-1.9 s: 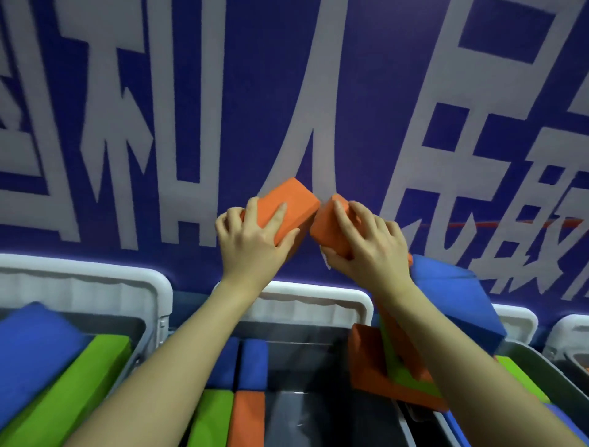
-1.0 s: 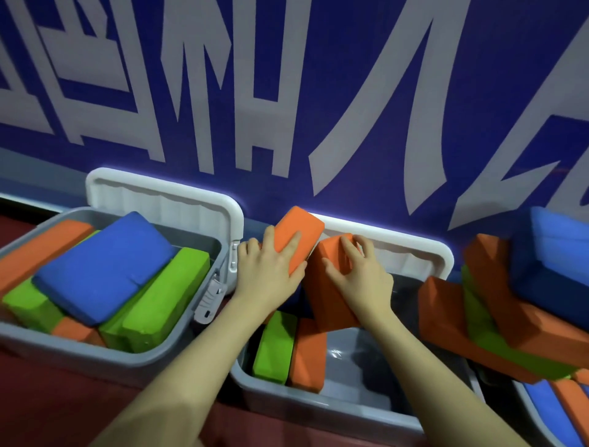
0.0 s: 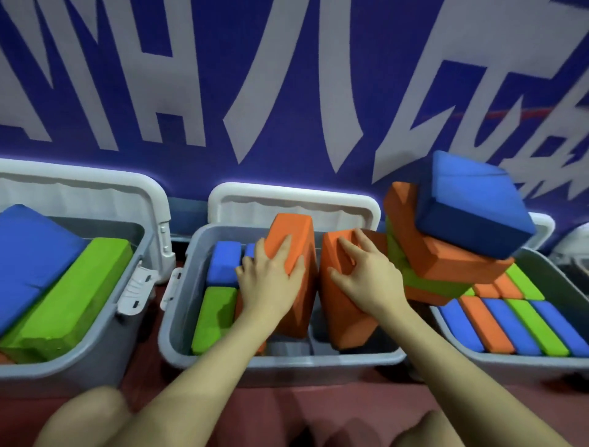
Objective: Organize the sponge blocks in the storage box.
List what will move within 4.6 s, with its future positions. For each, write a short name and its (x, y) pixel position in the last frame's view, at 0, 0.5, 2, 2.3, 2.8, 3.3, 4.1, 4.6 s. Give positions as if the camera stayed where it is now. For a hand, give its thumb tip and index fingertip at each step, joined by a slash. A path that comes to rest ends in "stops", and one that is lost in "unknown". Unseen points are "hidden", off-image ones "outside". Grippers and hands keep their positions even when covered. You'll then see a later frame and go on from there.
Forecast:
orange sponge block: (291, 269) (285, 296) (280, 323) (281, 327) (279, 329) (283, 324) stops
orange sponge block: (348, 288) (325, 308) (309, 322) (312, 325) (308, 322) (315, 322) stops
blue sponge block: (473, 205) (473, 205) (473, 205) (473, 205) (473, 205) (473, 205) (454, 199) (443, 190)
left hand: (298, 256)/(286, 233) (306, 297)/(292, 263) (284, 320)/(288, 305) (287, 299)/(288, 281) (284, 310)/(281, 296) (292, 281)/(288, 259) (447, 230)/(460, 181) (433, 234)/(455, 183)
right hand: (329, 267)/(339, 236) (315, 298)/(324, 275) (298, 314)/(303, 293) (299, 299)/(303, 283) (298, 298)/(297, 283) (326, 290)/(324, 266) (457, 241)/(483, 193) (451, 248)/(468, 209)

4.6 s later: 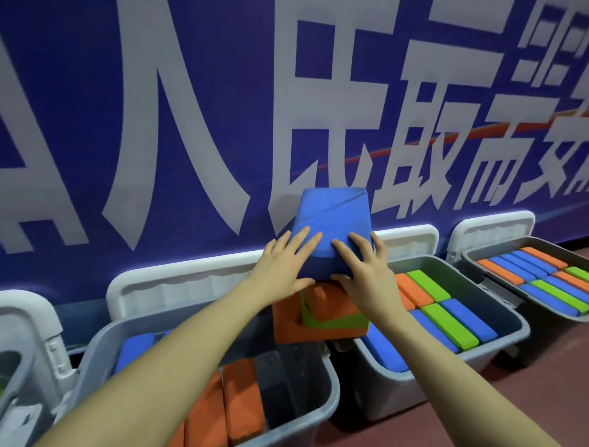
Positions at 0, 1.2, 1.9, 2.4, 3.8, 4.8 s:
blue sponge block: (331, 229) (261, 243) (219, 256) (113, 307) (181, 303) (191, 312)
orange sponge block: (329, 297) (332, 268) (302, 256) (200, 288) (241, 297) (236, 311)
left hand: (316, 276)/(318, 228) (262, 262)/(256, 225) (225, 273)/(209, 248) (108, 300)/(88, 285) (190, 306)/(179, 291) (202, 303)/(190, 282)
right hand: (337, 283)/(337, 246) (300, 279)/(320, 235) (281, 288)/(288, 245) (151, 287)/(165, 256) (225, 302)/(232, 259) (219, 313)/(228, 281)

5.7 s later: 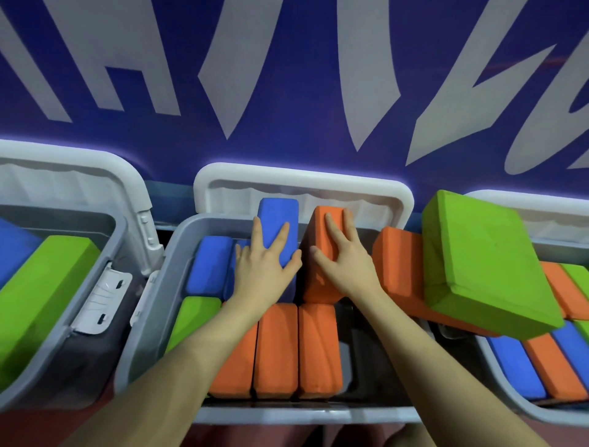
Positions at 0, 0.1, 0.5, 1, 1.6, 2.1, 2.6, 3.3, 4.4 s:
blue sponge block: (276, 241) (277, 243) (283, 238) (281, 259) (282, 268) (285, 276) stops
orange sponge block: (327, 253) (326, 255) (331, 253) (318, 265) (314, 269) (318, 279) stops
green sponge block: (488, 264) (488, 264) (488, 264) (488, 264) (488, 264) (488, 264) (488, 264) (474, 257) (285, 224)
orange sponge block: (414, 278) (414, 278) (414, 278) (414, 278) (414, 278) (414, 278) (414, 278) (399, 272) (237, 246)
left hand: (299, 251)/(284, 229) (299, 248)/(284, 223) (305, 235)/(291, 207) (294, 271)/(285, 246) (287, 288)/(284, 273) (280, 283)/(278, 256) (352, 262)/(342, 232) (404, 306)/(409, 256) (203, 295)/(223, 249)
right hand: (313, 245)/(329, 210) (309, 246)/(325, 211) (318, 236)/(334, 208) (304, 259)/(316, 236) (300, 268)/(310, 249) (303, 259)/(309, 249) (394, 249)/(399, 228) (452, 330)/(474, 266) (273, 280)/(303, 220)

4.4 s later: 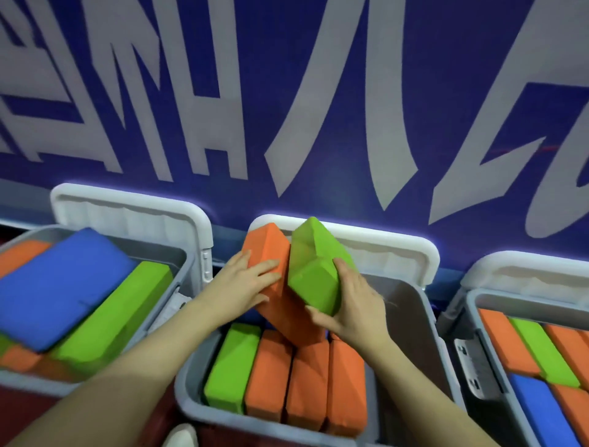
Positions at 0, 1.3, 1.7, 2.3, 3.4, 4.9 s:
green sponge block: (319, 265) (340, 271) (402, 294) (394, 379) (382, 386) (385, 403)
orange sponge block: (279, 281) (288, 279) (336, 273) (388, 265) (384, 304) (376, 316)
left hand: (250, 317)/(270, 281) (308, 281)/(297, 232) (361, 282)/(342, 229) (411, 295)/(401, 250) (398, 332)/(397, 299) (358, 345)/(354, 326)
right hand: (307, 307)/(334, 262) (336, 296)/(339, 240) (390, 300)/(399, 260) (383, 382)/(396, 337) (367, 395)/(381, 354) (366, 340)/(368, 319)

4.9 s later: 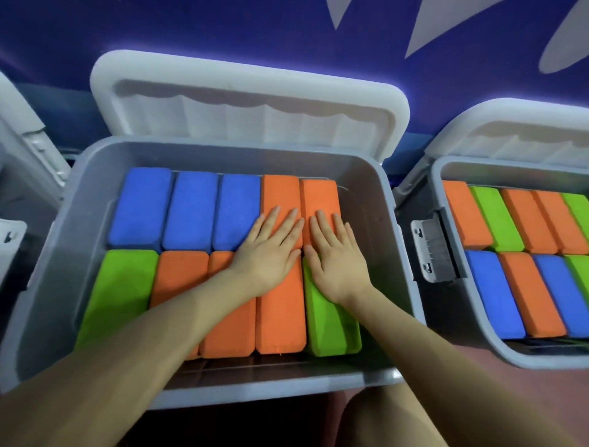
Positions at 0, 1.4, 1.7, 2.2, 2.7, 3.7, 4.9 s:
green sponge block: (331, 309) (324, 298) stops
left hand: (298, 250)/(294, 224) (54, 254)/(65, 217) outside outside outside outside outside
right hand: (309, 245)/(312, 215) (158, 243)/(160, 202) outside outside outside outside outside

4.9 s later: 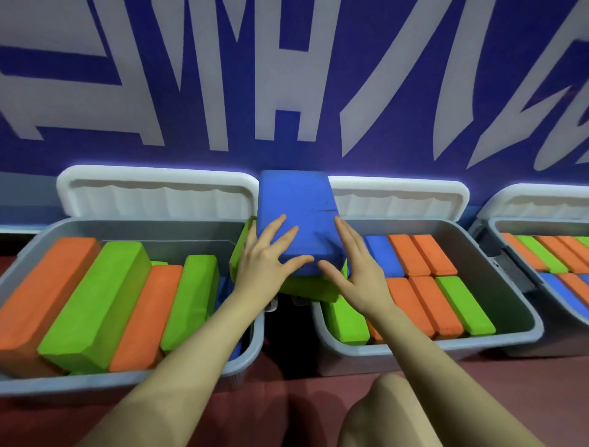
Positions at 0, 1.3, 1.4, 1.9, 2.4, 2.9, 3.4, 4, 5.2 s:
large blue sponge block: (299, 219) (292, 247) stops
large orange sponge block: (44, 300) (43, 287) (47, 292) (48, 295) (40, 284) (102, 130) (269, 147) (262, 149) (305, 167)
large green sponge block: (97, 304) (90, 298) (93, 298) (94, 298) (83, 287) (137, 168) (307, 177) (312, 193) (292, 244)
left hand: (311, 256)/(294, 230) (29, 333)/(26, 303) (32, 333)/(27, 303) (16, 340)/(36, 311) (24, 322)/(27, 302) (94, 182)/(84, 157) (284, 173)/(274, 146) (301, 183)/(295, 155) (297, 219)/(281, 178)
right hand: (321, 261)/(332, 219) (57, 359)/(59, 310) (62, 343)/(71, 302) (61, 361)/(72, 300) (65, 329)/(64, 286) (127, 197)/(138, 145) (296, 200)/(321, 159) (298, 232)/(335, 185) (314, 209)/(322, 176)

